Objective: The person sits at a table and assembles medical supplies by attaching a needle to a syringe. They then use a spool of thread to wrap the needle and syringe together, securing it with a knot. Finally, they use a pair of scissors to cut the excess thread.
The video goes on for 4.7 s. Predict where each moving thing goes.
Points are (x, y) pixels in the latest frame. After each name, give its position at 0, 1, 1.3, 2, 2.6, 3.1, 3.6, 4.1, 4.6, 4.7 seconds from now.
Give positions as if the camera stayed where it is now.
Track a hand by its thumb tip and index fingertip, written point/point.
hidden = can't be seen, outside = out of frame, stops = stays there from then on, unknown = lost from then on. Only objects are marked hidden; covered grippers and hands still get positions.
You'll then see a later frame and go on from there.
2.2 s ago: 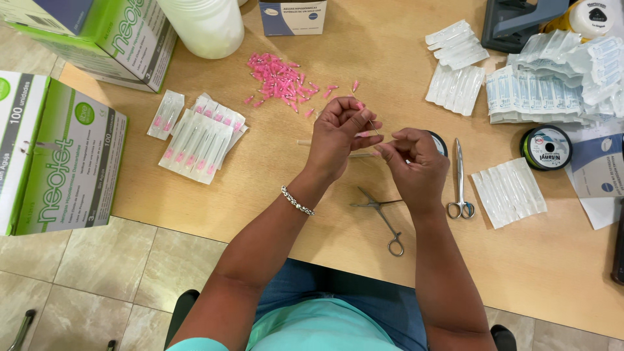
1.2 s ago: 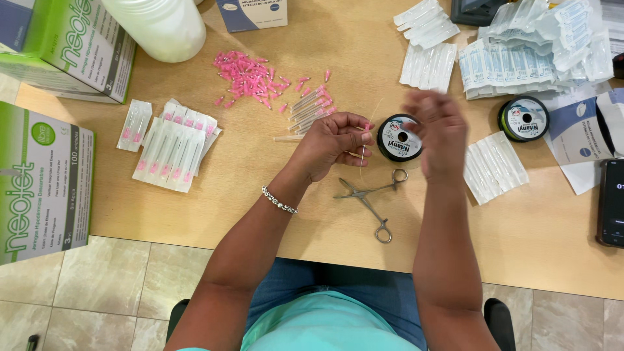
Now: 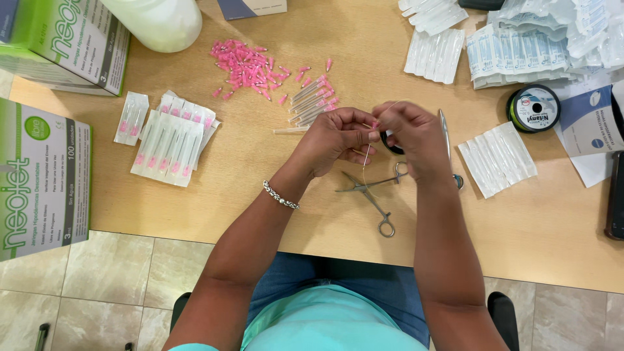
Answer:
hypodermic needle with pink hub: (368, 151) (368, 148) (367, 148) (366, 149) (367, 147) (313, 95) (322, 80) (336, 81) (348, 80) (348, 79)
thin yellowish nylon thread: (378, 119) (379, 118) (377, 119) (438, 122) (380, 116) (297, 39) (291, 58) hidden hidden hidden
left hand: (377, 136)/(374, 126) (376, 135)/(374, 125) (377, 136)/(374, 125) (376, 136)/(374, 125) (376, 135)/(375, 123) (301, 77)/(299, 68) (303, 76)/(296, 74) (314, 80)/(306, 79) (327, 84)/(315, 82) (328, 86)/(316, 83)
right hand: (387, 106)/(385, 112) (385, 110)/(388, 113) (379, 117)/(383, 117) (381, 114)/(382, 116) (386, 108)/(383, 108) (397, 152)/(390, 138) (382, 200)/(377, 160) (388, 231)/(390, 192) (395, 229)/(396, 196) (398, 227)/(398, 195)

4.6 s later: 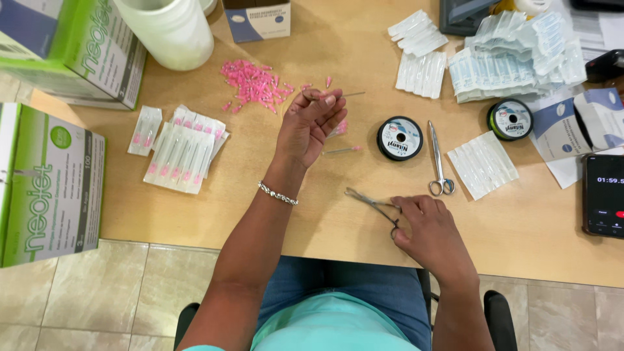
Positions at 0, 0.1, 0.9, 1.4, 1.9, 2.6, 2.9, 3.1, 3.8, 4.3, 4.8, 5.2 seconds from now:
hypodermic needle with pink hub: (350, 95) (350, 94) (358, 95) (358, 98) (370, 103) (370, 103) (370, 105) (371, 105) (372, 104) (368, 106) (363, 110) (369, 111)
thin yellowish nylon thread: hidden hidden hidden (290, 112) (294, 112) (293, 111) (294, 112) (294, 112) (293, 112) (294, 114) (320, 87) (322, 82)
steel forceps: (377, 206) (378, 205) (386, 185) (349, 141) (363, 133) (364, 135) (361, 137) (362, 137) (363, 138) (359, 139) stops
left hand: (332, 99)/(321, 97) (333, 100)/(321, 98) (339, 101)/(327, 100) (338, 101)/(328, 104) (348, 104)/(346, 100) (349, 105)/(350, 105) (350, 106)/(351, 107) (349, 106)/(351, 107) (352, 107)/(353, 108) (347, 107)/(351, 110) (347, 109)/(349, 114) (347, 109)/(347, 114)
right hand: (396, 232)/(395, 201) (398, 230)/(397, 200) (358, 221)/(375, 200) (333, 171)/(343, 165) (342, 159)/(353, 166) (345, 161)/(357, 168) (344, 167)/(358, 170) (344, 167)/(358, 170) (345, 163)/(356, 169) (342, 163)/(349, 173) (346, 166)/(346, 180) (335, 163)/(345, 174)

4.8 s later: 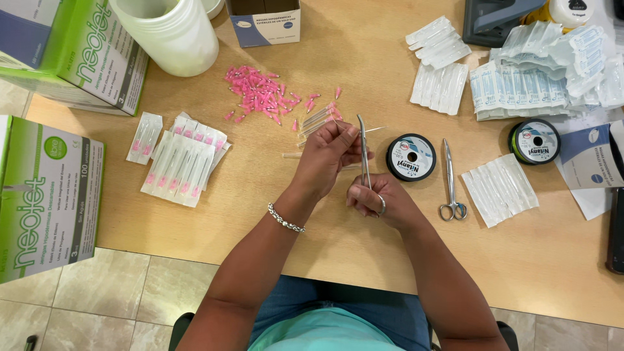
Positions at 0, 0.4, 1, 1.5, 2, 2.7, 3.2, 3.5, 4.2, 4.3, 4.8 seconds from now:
hypodermic needle with pink hub: (372, 130) (379, 131) (367, 109) (374, 119) (377, 136) (402, 145) (415, 137) (418, 138) (382, 101) (380, 98) (366, 97)
thin yellowish nylon thread: (327, 102) (330, 98) (333, 87) (342, 95) (350, 108) (355, 112) (356, 114) (390, 147) (389, 121) stops
steel forceps: (366, 163) (361, 161) (373, 184) (357, 213) (361, 213) (361, 213) (361, 213) (361, 213) (354, 216) (354, 218) (377, 211)
left hand: (355, 128)/(357, 133) (355, 128)/(355, 133) (341, 114)/(347, 117) (345, 117)/(355, 122) (361, 128)/(369, 136) (379, 143)/(380, 149) (368, 133)/(359, 138) (383, 153)/(376, 130) (365, 126)/(364, 121) (364, 125)/(362, 119) (359, 125)/(357, 115)
right hand: (350, 189)/(349, 203) (339, 185)/(349, 196) (356, 223)/(370, 193) (375, 243)/(378, 203) (370, 143)/(375, 138) (391, 143)/(393, 147) (400, 141)/(400, 143) (401, 143)/(401, 144) (377, 240)/(376, 205) (378, 238)/(379, 208) (372, 238)/(385, 211)

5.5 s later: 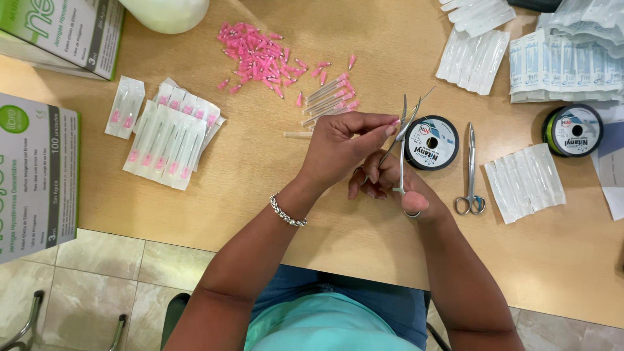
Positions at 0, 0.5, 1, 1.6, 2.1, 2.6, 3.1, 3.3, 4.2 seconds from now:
hypodermic needle with pink hub: (427, 95) (433, 109) (419, 119) (422, 119) (421, 118) (424, 115) (427, 116) (428, 113) (420, 113)
thin yellowish nylon thread: (414, 110) (408, 117) (404, 125) (406, 126) (405, 127) (406, 125) (407, 126) (407, 126) (402, 127)
left hand: (387, 129)/(389, 118) (393, 135)/(394, 125) (393, 138)/(395, 129) (394, 136)/(395, 124) (393, 140)/(394, 127) stops
right hand: (428, 206)/(373, 179) (411, 216)/(366, 181) (417, 215)/(379, 188) (418, 218)/(384, 197) (415, 214)/(387, 197) (404, 207)/(390, 200) (414, 213)/(382, 195) (412, 212)/(383, 196) (402, 207)/(392, 202)

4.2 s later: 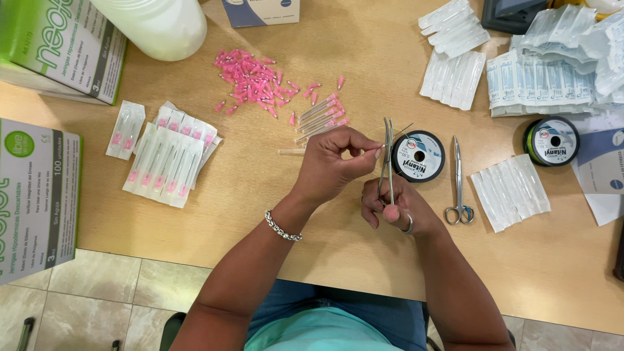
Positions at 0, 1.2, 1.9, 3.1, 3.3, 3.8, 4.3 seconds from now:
hypodermic needle with pink hub: (403, 129) (427, 146) hidden (409, 112) (409, 108) stops
steel forceps: (388, 166) (482, 162) (401, 176) (392, 172) stops
left hand: (378, 156)/(377, 144) (392, 168)/(392, 159) (368, 130)/(367, 118) (385, 159)/(384, 146) stops
right hand: (390, 217)/(382, 213) (408, 151)/(440, 160) (367, 218)/(366, 199) (412, 232)/(367, 214) (412, 233)/(369, 216) (416, 233)/(373, 218) (413, 233)/(379, 221)

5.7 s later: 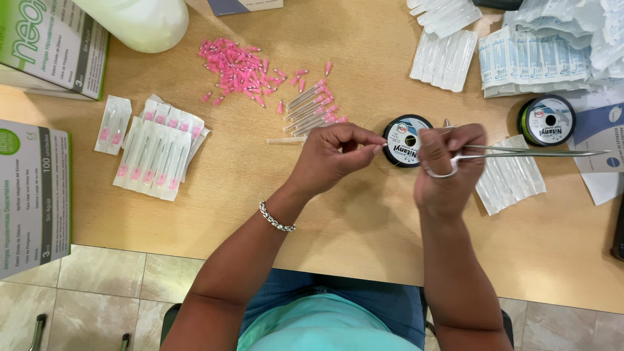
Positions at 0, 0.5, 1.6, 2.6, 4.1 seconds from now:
hypodermic needle with pink hub: hidden hidden hidden (375, 232) (377, 217)
thin yellowish nylon thread: (403, 148) (478, 113) hidden (381, 214) (384, 185)
steel forceps: (517, 153) (593, 150) (464, 152) (407, 242) (470, 199)
left hand: (378, 153)/(379, 142) (148, 68)/(147, 62) (325, 195)/(327, 184) (377, 226)/(381, 201) (367, 235)/(370, 223)
right hand: (427, 128)/(457, 149) (545, 108)/(557, 137) (396, 144)/(426, 157) (378, 251)/(397, 242) (382, 212)/(417, 214)

